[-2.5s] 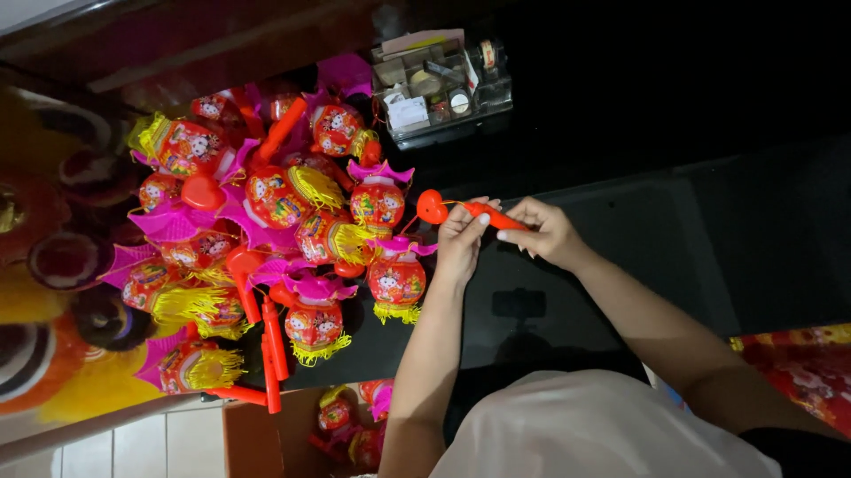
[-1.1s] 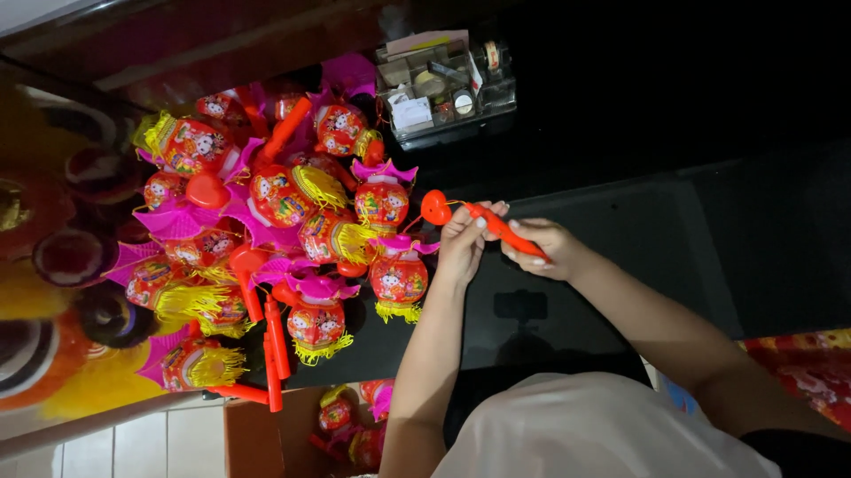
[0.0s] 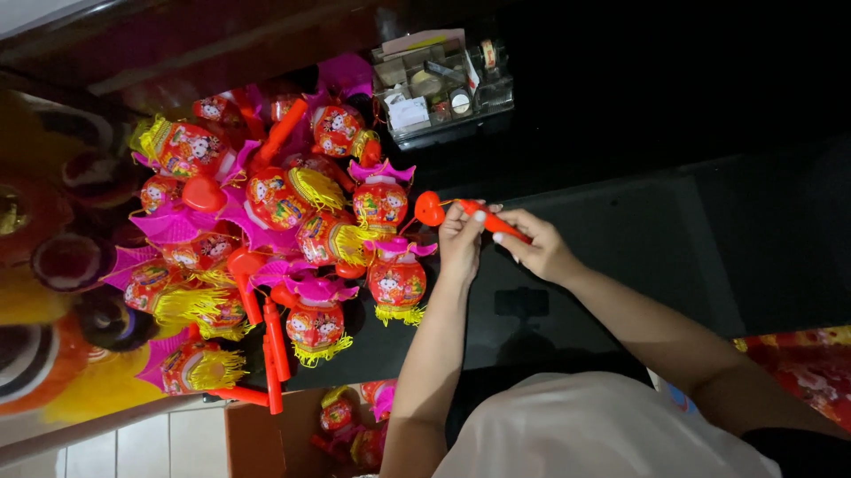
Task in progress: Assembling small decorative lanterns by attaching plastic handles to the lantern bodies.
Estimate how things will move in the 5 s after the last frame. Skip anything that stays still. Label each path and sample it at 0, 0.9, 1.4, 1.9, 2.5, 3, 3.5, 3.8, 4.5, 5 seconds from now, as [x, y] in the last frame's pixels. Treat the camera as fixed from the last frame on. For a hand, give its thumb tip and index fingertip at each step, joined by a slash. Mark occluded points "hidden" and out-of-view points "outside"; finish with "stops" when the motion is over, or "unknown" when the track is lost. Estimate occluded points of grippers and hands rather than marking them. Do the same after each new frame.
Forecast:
red toy lantern with pink roof and yellow tassels: [396, 280] [396, 280] [396, 280] [396, 280] [396, 280] [404, 243] [465, 285] [516, 277] [477, 220] [480, 222]
red plastic tube handle: [497, 223] [499, 222] [500, 223] [500, 222] [502, 222] [542, 224] [568, 215] [557, 193] [532, 215] [528, 214]
left hand: [485, 213]/[481, 200] [497, 219]/[495, 200] [501, 220]/[498, 200] [500, 220]/[497, 200] [499, 222]/[496, 201] [488, 211]/[459, 178] [434, 200]/[501, 186] [480, 250]/[520, 223] [461, 223]/[459, 194] [474, 226]/[471, 196]
right hand: [499, 240]/[495, 220] [501, 233]/[493, 232] [501, 232]/[498, 235] [500, 233]/[497, 240] [501, 234]/[495, 239] [548, 221]/[523, 226] [588, 207]/[537, 197] [571, 182]/[546, 190] [533, 197]/[525, 197] [529, 198]/[519, 198]

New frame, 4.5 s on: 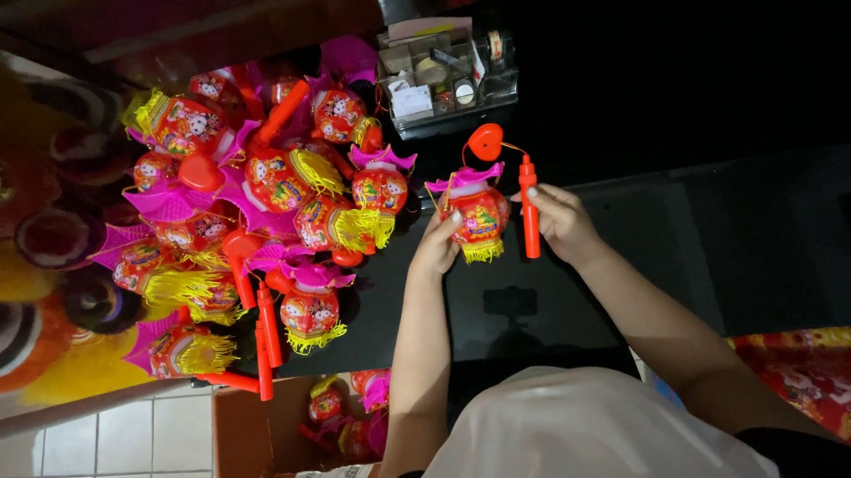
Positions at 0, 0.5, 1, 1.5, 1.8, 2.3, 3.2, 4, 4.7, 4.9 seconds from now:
red toy lantern with pink roof and yellow tassels: [476, 212] [480, 214] [481, 213] [479, 214] [495, 219] [484, 231] [472, 215] [483, 220] [497, 221] [497, 222]
red plastic tube handle: [531, 210] [528, 208] [533, 194] [527, 203] [532, 194] [515, 195] [515, 205] [527, 195] [534, 217] [540, 217]
left hand: [460, 216]/[458, 187] [473, 219]/[471, 188] [502, 248]/[474, 194] [479, 251]/[462, 198] [442, 222]/[459, 209] [462, 193]/[473, 196] [454, 212]/[466, 199] [468, 271]/[468, 191] [465, 226]/[482, 210] [467, 223]/[477, 208]
right hand: [533, 191]/[524, 191] [529, 192]/[519, 191] [520, 207]/[520, 187] [529, 214]/[514, 193] [549, 194]/[525, 192] [514, 212]/[505, 200] [529, 212]/[511, 203] [526, 209]/[519, 199] [533, 193]/[517, 201] [541, 196]/[526, 203]

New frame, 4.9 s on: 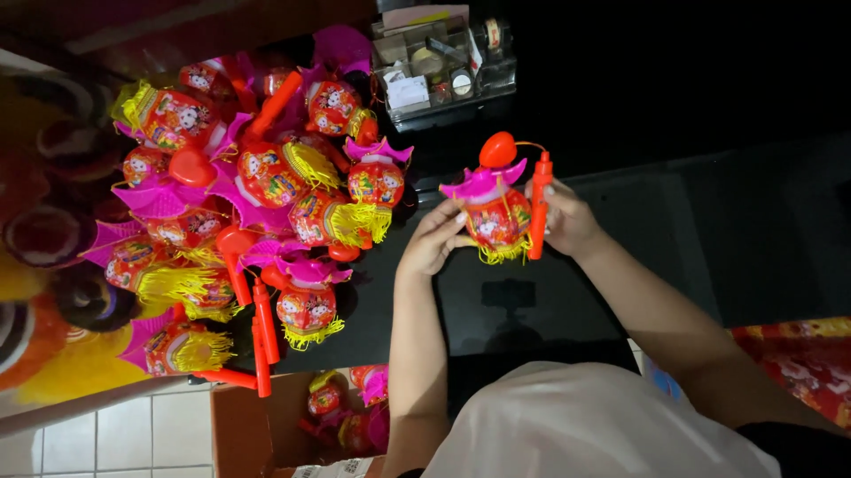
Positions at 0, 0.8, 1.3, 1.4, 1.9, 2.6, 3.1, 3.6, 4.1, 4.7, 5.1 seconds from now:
red toy lantern with pink roof and yellow tassels: [496, 214] [450, 210] [410, 215] stops
red plastic tube handle: [539, 208] [529, 199] [521, 208] [516, 204] [517, 214] [506, 199] [519, 194] [533, 187] [527, 192] stops
left hand: [464, 216]/[475, 200] [449, 204]/[437, 196] [493, 242]/[489, 239] [541, 243]/[537, 247] [495, 188]/[506, 172] [496, 193]/[498, 177] [493, 193]/[493, 174] [497, 192]/[499, 177] [485, 182]/[495, 179] stops
right hand: [540, 187]/[524, 195] [529, 179]/[513, 191] [510, 189]/[502, 203] [511, 190]/[498, 204] [506, 205]/[497, 206] [510, 208]/[505, 209] [521, 204]/[518, 190] [544, 187]/[537, 172] [528, 198]/[539, 182] [529, 201]/[543, 196] [534, 197]/[551, 204]

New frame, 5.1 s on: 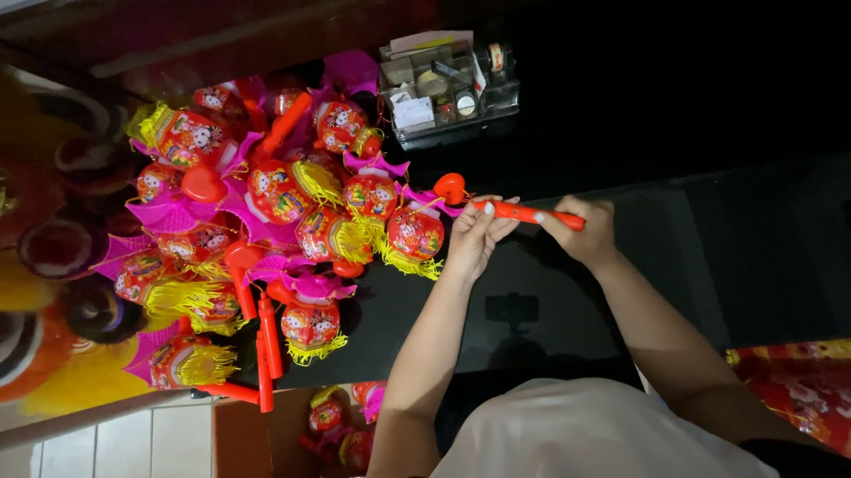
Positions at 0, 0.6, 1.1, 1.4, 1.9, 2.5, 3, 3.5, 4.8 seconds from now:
red plastic tube handle: [535, 215] [533, 214] [531, 211] [532, 212] [520, 227] [503, 248] [572, 192] [510, 223] [518, 183]
blue and white battery: hidden hidden hidden hidden hidden [495, 224] [502, 233] [500, 230] [516, 168]
blue and white battery: hidden hidden hidden hidden hidden hidden [501, 244] [504, 236] [511, 213]
left hand: [491, 203]/[501, 196] [490, 201]/[502, 196] [486, 199]/[499, 194] [487, 200]/[498, 194] [472, 195]/[485, 192] [485, 202]/[501, 198] [497, 205]/[514, 205] [480, 193]/[497, 197] [476, 201]/[486, 203]
right hand: [540, 215]/[557, 223] [534, 220]/[545, 208] [530, 219]/[543, 208] [533, 215]/[549, 220] [519, 237]/[518, 227] [500, 254]/[504, 237] [596, 178]/[577, 176] [484, 242]/[496, 213] [507, 193]/[504, 182]

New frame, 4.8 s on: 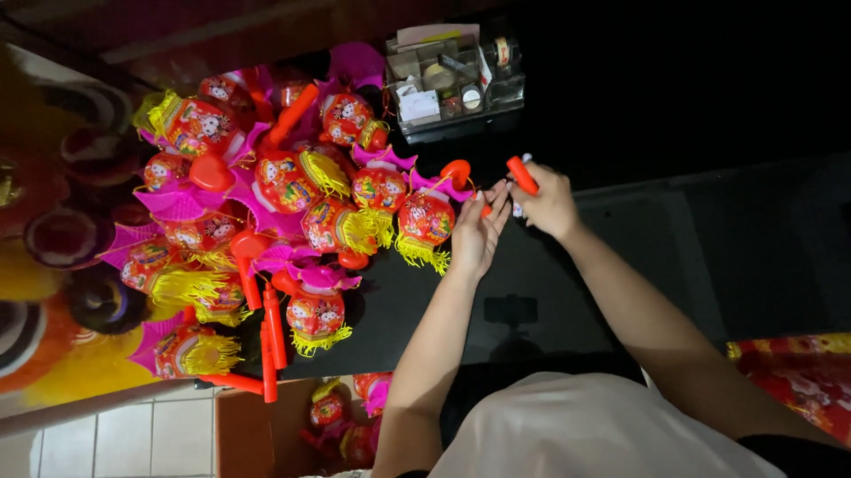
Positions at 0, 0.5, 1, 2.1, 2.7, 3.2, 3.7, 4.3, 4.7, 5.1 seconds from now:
red plastic tube handle: [524, 177] [544, 173] [536, 225] [522, 227] [523, 221] [520, 219] stops
blue and white battery: [517, 206] [528, 191] stops
right hand: [513, 186]/[510, 176] [529, 166]/[528, 171] [527, 228]/[532, 219] [521, 234]/[529, 223] [518, 229]/[532, 224] [521, 229]/[532, 233] [520, 224]/[534, 229] [515, 232]/[528, 218] [524, 222]/[525, 230] [521, 229]/[523, 223]

